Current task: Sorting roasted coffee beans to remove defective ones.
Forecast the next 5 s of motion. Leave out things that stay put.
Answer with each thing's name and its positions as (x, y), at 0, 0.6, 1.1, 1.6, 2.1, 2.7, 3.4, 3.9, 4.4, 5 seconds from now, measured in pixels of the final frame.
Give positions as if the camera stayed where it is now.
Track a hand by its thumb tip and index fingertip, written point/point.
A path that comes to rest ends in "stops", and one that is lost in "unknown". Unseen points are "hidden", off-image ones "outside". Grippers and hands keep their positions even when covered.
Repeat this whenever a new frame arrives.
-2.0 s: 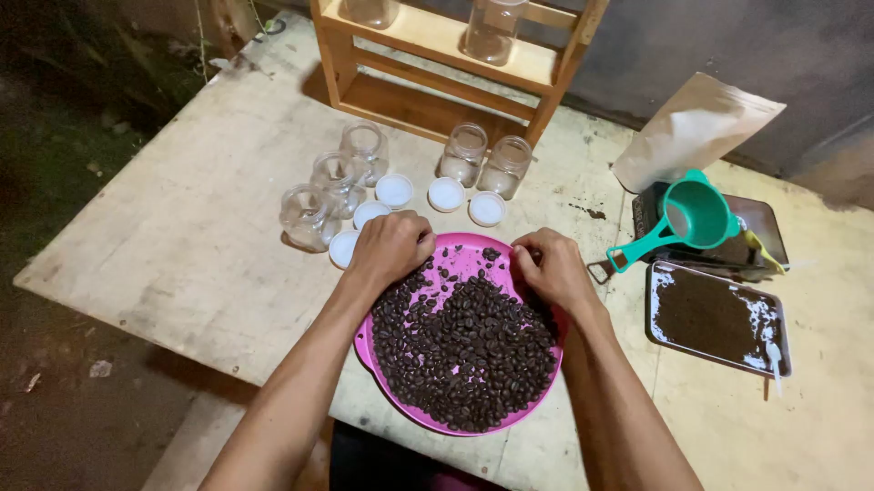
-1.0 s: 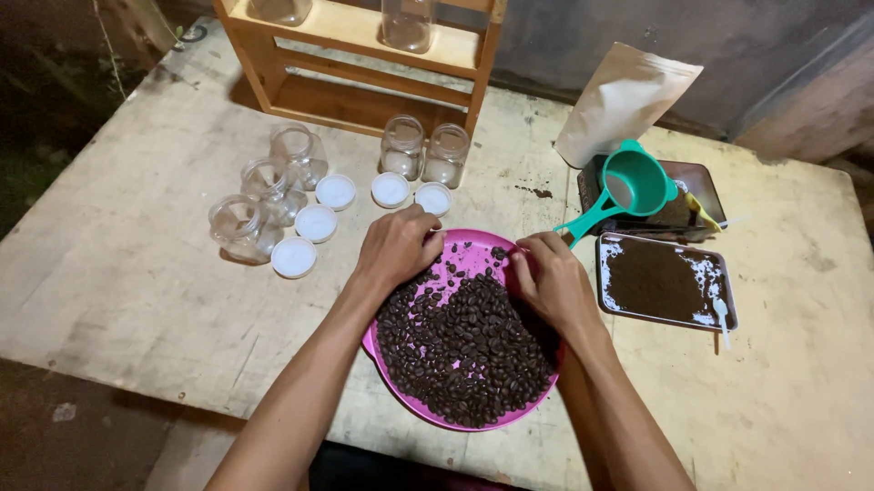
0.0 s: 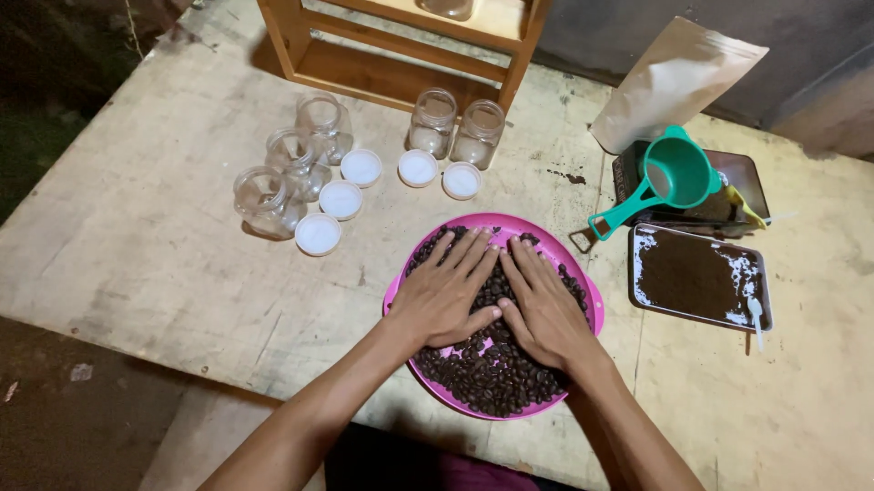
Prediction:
pinch of roasted coffee beans: hidden hidden hidden hidden hidden (509, 255) (526, 217) (468, 194) (323, 188) hidden
left hand: (497, 311)/(494, 247) (500, 282)/(505, 249) (493, 282)/(500, 253) (484, 278)/(487, 256) (494, 271)/(497, 253) (493, 257)/(494, 249) (513, 220)/(517, 219) (452, 203)/(458, 198) (313, 199)/(317, 194) (245, 209)/(244, 197)
right hand: (503, 301)/(502, 252) (507, 294)/(509, 252) (498, 294)/(501, 256) (522, 298)/(516, 266) (516, 274)/(512, 253) (524, 263)/(519, 253) (540, 227)/(537, 220) (482, 205)/(477, 197) (334, 196)/(332, 187) (275, 205)/(267, 194)

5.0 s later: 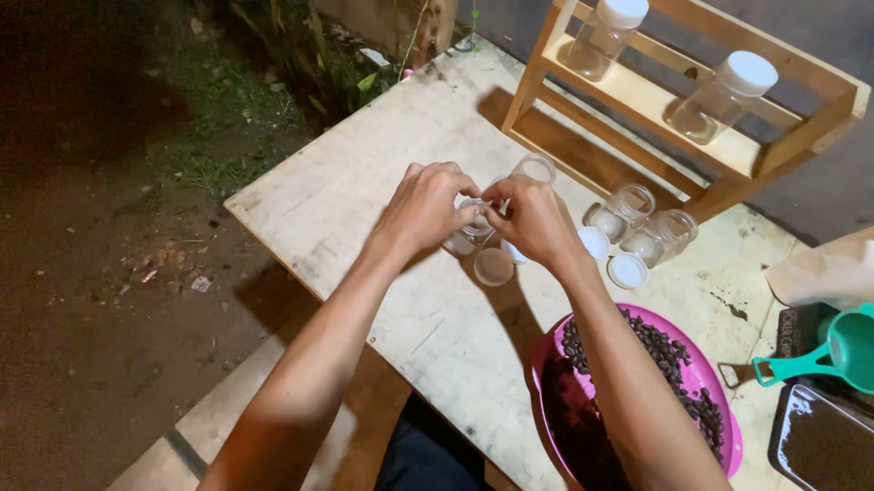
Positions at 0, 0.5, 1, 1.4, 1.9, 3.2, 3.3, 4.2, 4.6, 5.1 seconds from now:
pinch of roasted coffee beans: hidden hidden hidden hidden hidden hidden hidden hidden (651, 321) (670, 309)
left hand: (473, 211)/(475, 202) (514, 218)/(514, 207) (602, 251)/(598, 242) (661, 276)/(661, 269) (659, 295)/(656, 286) (659, 307)/(657, 295) (660, 304)/(657, 292) (657, 312)/(661, 301) (644, 319)/(647, 310) (665, 307)/(655, 295)
right hand: (490, 215)/(487, 205) (529, 220)/(524, 207) (618, 258)/(613, 242) (677, 286)/(674, 269) (677, 306)/(676, 289) (678, 326)/(669, 303) (678, 326)/(671, 302) (672, 326)/(672, 305) (656, 332)/(659, 321) (680, 319)/(684, 315)

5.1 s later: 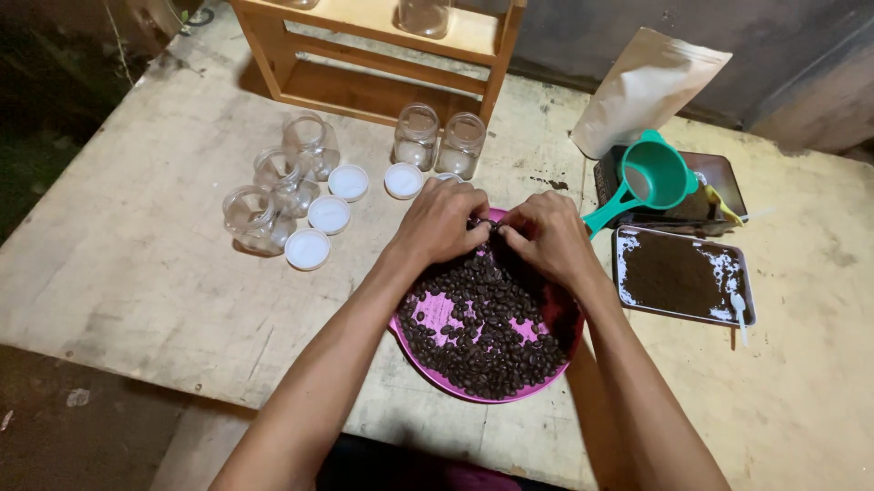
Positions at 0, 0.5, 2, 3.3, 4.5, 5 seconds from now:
pinch of roasted coffee beans: (494, 226) (456, 205) hidden hidden hidden hidden
left hand: (487, 227)/(475, 220) (449, 205)/(440, 201) (266, 202)/(262, 199) (480, 216)/(477, 210) (476, 244)/(471, 244) (477, 248)/(469, 243)
right hand: (507, 232)/(510, 226) (465, 211)/(466, 205) (288, 208)/(277, 197) (498, 224)/(492, 208) (489, 252)/(492, 244) (493, 253)/(491, 245)

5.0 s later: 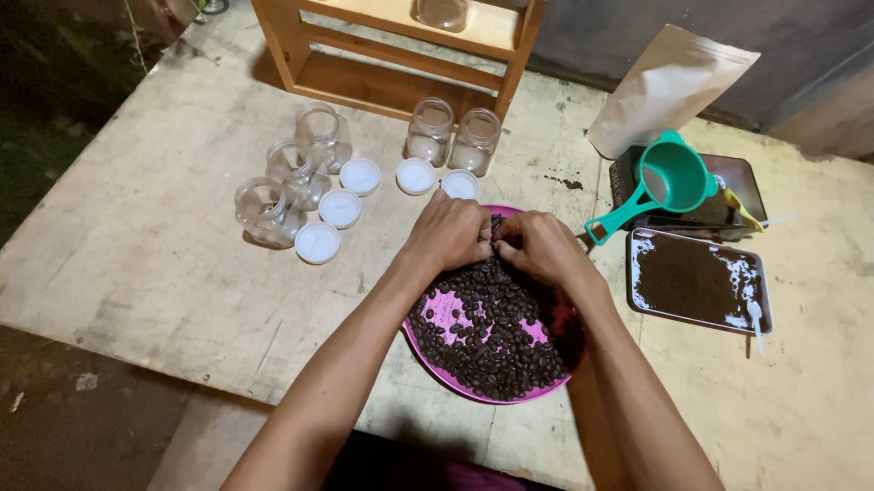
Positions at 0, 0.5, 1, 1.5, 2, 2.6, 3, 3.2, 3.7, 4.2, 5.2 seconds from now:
pinch of roasted coffee beans: (494, 243) (501, 198) (418, 180) (288, 183) hidden hidden hidden hidden hidden hidden hidden
left hand: (487, 245)/(479, 240) (497, 199)/(494, 196) (410, 181)/(410, 180) (278, 188)/(276, 186) (246, 191)/(243, 180) (324, 175)/(326, 168) (444, 170)/(442, 168) (490, 171)/(486, 166) (511, 191)/(509, 182) (496, 218)/(494, 214) (495, 226)/(483, 221)
right hand: (503, 250)/(502, 242) (511, 208)/(508, 198) (425, 191)/(419, 180) (301, 189)/(293, 179) (269, 193)/(257, 182) (347, 182)/(337, 163) (455, 181)/(454, 161) (500, 182)/(499, 163) (522, 199)/(521, 181) (507, 229)/(504, 216) (512, 235)/(515, 232)

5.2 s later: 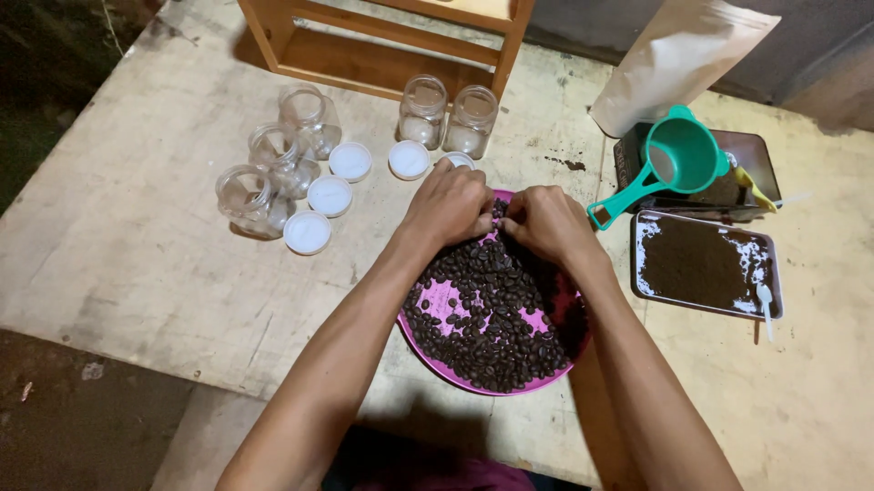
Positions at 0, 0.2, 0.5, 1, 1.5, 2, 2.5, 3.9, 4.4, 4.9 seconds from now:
pinch of roasted coffee beans: (498, 218) (501, 208) (501, 179) (427, 151) (288, 161) hidden hidden hidden hidden hidden
left hand: (492, 217)/(480, 212) (495, 207)/(481, 207) (492, 175)/(484, 176) (418, 149)/(417, 147) (277, 162)/(278, 157) (219, 178)/(221, 173) (272, 161)/(273, 162) (484, 191)/(480, 191) (464, 221)/(460, 218) (462, 228)/(454, 222)
right hand: (510, 226)/(513, 223) (515, 215)/(516, 211) (510, 185)/(510, 179) (432, 164)/(428, 153) (300, 168)/(297, 159) (246, 179)/(241, 169) (297, 171)/(287, 156) (508, 202)/(504, 190) (481, 219)/(479, 212) (477, 228)/(479, 220)

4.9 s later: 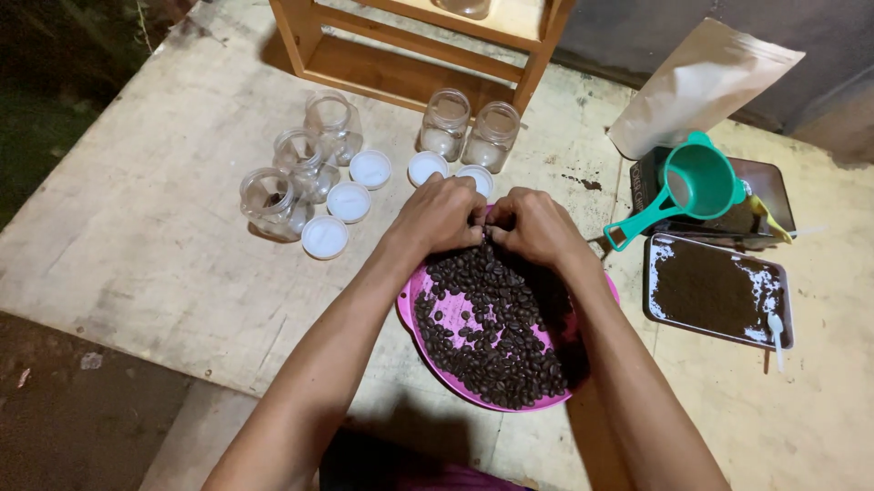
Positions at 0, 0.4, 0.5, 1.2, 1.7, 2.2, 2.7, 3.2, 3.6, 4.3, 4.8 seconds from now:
pinch of roasted coffee beans: hidden (488, 232) (487, 233) (500, 207) (471, 182) (349, 167) (270, 178) hidden hidden hidden hidden
left hand: (480, 233)/(471, 227) (480, 234)/(474, 227) (480, 232)/(472, 228) (487, 207)/(476, 203) (457, 186)/(462, 179) (338, 172)/(342, 167) (263, 192)/(261, 178) (264, 176)/(263, 173) (328, 170)/(330, 159) (502, 178)/(501, 175) (531, 206)/(529, 202)
right hand: (494, 234)/(496, 226) (496, 233)/(497, 226) (496, 232)/(499, 228) (510, 206)/(506, 195) (488, 191)/(482, 179) (364, 173)/(357, 164) (288, 184)/(282, 175) (289, 178)/(278, 164) (365, 178)/(352, 158) (532, 193)/(529, 172) (542, 222)/(538, 204)

